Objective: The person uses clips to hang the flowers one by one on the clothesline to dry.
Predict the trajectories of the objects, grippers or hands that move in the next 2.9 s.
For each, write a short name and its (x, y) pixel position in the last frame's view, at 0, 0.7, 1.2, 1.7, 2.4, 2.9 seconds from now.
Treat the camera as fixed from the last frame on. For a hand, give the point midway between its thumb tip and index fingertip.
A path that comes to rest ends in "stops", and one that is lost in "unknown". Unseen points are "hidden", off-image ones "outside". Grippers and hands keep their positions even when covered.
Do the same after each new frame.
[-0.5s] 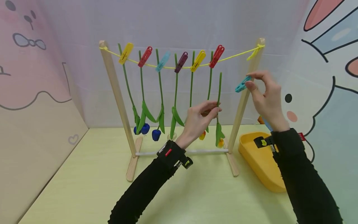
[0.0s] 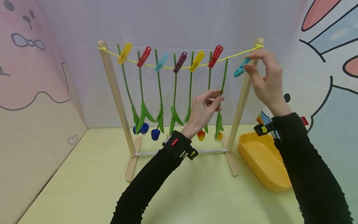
teal clothes clip: (242, 68) (241, 54) (241, 51) (240, 50) (237, 50) hidden
yellow tulip with green stem: (221, 98) (221, 90) (223, 89) (223, 89) (223, 90) hidden
left hand: (222, 96) (223, 87) (225, 85) stops
right hand: (244, 61) (244, 46) (245, 42) (244, 38) (240, 37) unknown

